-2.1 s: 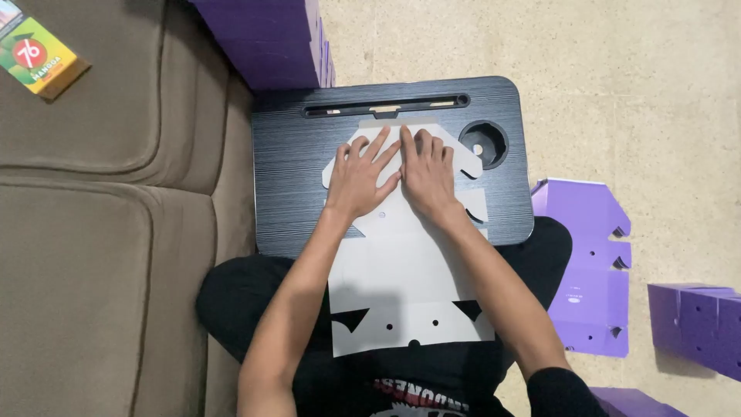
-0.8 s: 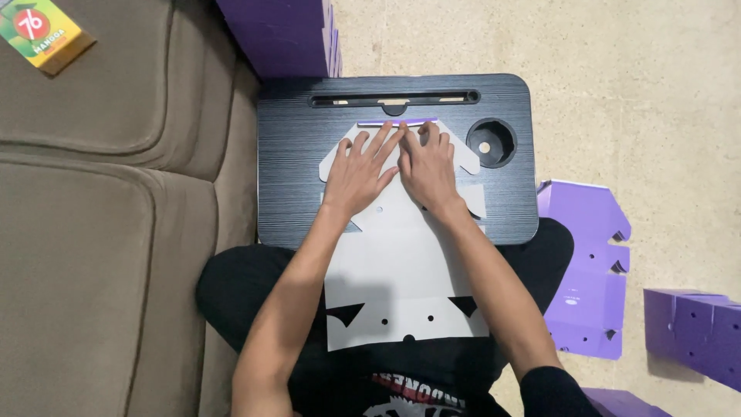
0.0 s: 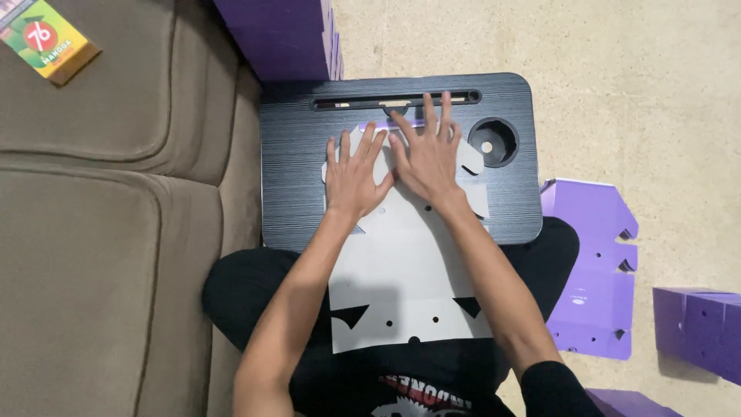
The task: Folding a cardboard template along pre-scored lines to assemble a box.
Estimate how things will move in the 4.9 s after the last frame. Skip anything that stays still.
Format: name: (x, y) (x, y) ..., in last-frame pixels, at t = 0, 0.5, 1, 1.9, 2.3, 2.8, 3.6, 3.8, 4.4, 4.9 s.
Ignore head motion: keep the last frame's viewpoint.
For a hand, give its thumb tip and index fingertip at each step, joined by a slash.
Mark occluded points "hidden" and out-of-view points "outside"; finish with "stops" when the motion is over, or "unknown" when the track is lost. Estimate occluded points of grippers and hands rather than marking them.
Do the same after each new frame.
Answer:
left hand: (394, 172)/(384, 132) (397, 168)/(376, 127) (393, 172)/(375, 126) (383, 162)/(376, 126) (383, 160)/(377, 126) (381, 161)/(377, 126) (383, 158)/(389, 127) (394, 165)/(406, 147) (443, 168)/(430, 142) (417, 149)/(422, 142)
right hand: (391, 135)/(394, 118) (433, 129)/(425, 121) (383, 135)/(385, 121) (389, 139)/(384, 125) (428, 132)/(422, 131) (443, 131)/(429, 124) (454, 144)/(451, 127) (456, 146)/(459, 131) (485, 131)/(457, 134) (445, 159)/(442, 136)

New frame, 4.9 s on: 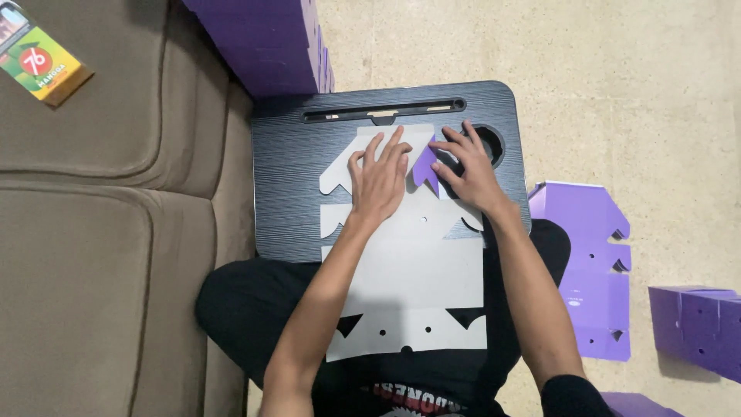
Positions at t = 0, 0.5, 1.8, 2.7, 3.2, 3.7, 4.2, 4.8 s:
left hand: (405, 158)/(410, 151) (413, 169)/(422, 148) (419, 175)/(419, 151) (415, 171)/(421, 151) stops
right hand: (433, 166)/(429, 144) (425, 165)/(427, 136) (428, 199)/(428, 163) (430, 219)/(430, 200) (433, 228)/(441, 207) (434, 189)/(447, 188) (427, 131)/(450, 97) (426, 157)/(427, 131)

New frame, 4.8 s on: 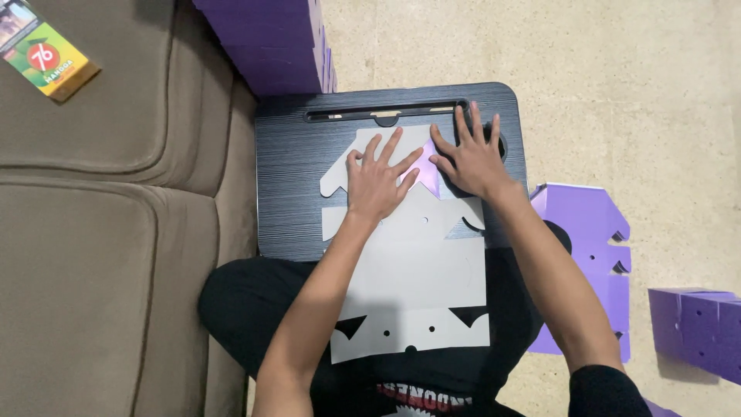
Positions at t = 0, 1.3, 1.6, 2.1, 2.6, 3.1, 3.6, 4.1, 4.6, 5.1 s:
left hand: (418, 171)/(424, 152) (419, 172)/(424, 153) (418, 170)/(422, 152) (416, 168)/(422, 152) (417, 170)/(423, 153) (419, 172)/(424, 154) (413, 167)/(424, 152) (418, 174)/(416, 146) (408, 174)/(414, 146) (359, 159)/(363, 143)
right hand: (428, 158)/(429, 132) (431, 170)/(439, 169) (421, 167)/(430, 144) (413, 221)/(433, 187) (410, 235)/(433, 205) (426, 175)/(434, 150) (412, 200)/(432, 170) (407, 232)/(429, 218) (385, 205)/(398, 170) (392, 196)/(407, 159)

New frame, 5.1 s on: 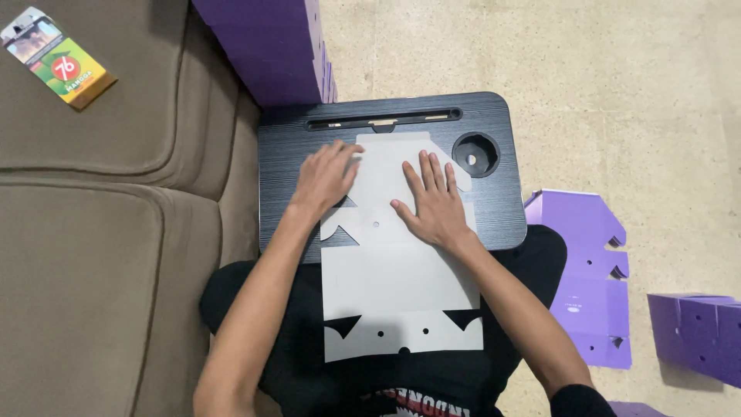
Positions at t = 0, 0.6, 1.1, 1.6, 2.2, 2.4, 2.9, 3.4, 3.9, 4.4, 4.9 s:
left hand: (358, 165)/(363, 150) (348, 175)/(358, 165) (370, 180)/(376, 168) (366, 180)/(367, 158) (369, 195)/(368, 158) (372, 198)/(368, 161) (366, 171)/(367, 160) (373, 199)/(368, 162) (367, 171)/(369, 164) (372, 173)/(366, 160) (370, 190)/(366, 163)
right hand: (390, 200)/(404, 165) (389, 199)/(393, 166) (393, 200)/(390, 171) (394, 200)/(388, 179) stops

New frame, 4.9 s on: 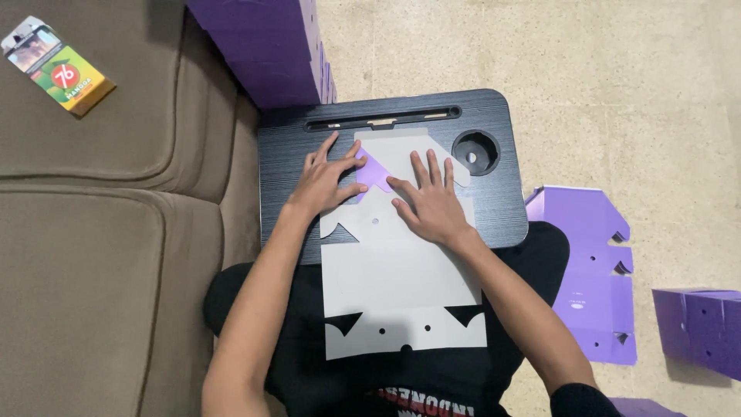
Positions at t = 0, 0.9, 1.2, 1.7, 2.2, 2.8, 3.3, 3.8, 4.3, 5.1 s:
left hand: (370, 189)/(365, 163) (369, 196)/(369, 166) (368, 181)/(368, 163) (367, 197)/(368, 165) (368, 199)/(368, 163) (394, 187)/(353, 127) (343, 180)/(329, 134) (334, 173)/(351, 161) (334, 183)/(357, 179) (412, 234)/(416, 198)
right hand: (392, 201)/(389, 181) (392, 201)/(388, 180) (392, 201)/(389, 181) (392, 201)/(389, 180) (394, 199)/(389, 178) (393, 197)/(421, 156) (406, 181)/(438, 142) (443, 158)/(447, 149) (450, 192)/(438, 197) (426, 234)/(431, 225)

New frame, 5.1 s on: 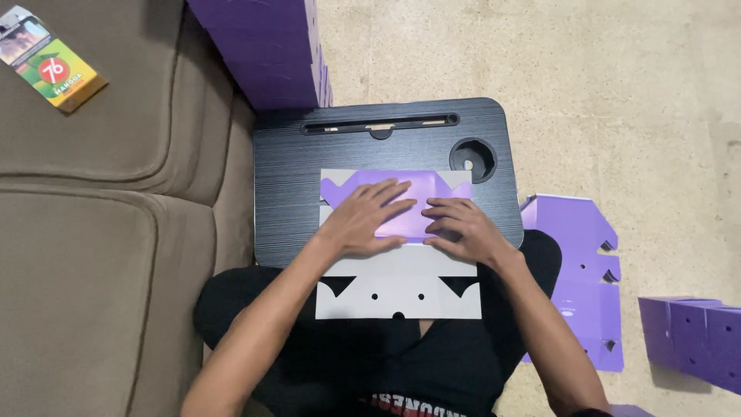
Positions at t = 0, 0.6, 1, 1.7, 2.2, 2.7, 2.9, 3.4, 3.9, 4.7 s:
left hand: (409, 243)/(413, 206) (409, 234)/(427, 213) (415, 232)/(426, 207) (418, 234)/(417, 217) (415, 233)/(418, 210) (415, 234)/(420, 209) (414, 233)/(426, 204) (414, 233)/(428, 202) (414, 233)/(428, 202) (417, 234)/(417, 212)
right hand: (422, 242)/(427, 234) (437, 205)/(432, 179) (433, 192)/(430, 179) (344, 173)/(354, 112) (348, 176)/(361, 107) (357, 174)/(376, 102) (371, 174)/(391, 103) (410, 172)/(435, 104) (424, 170)/(441, 106) (353, 176)/(375, 111)

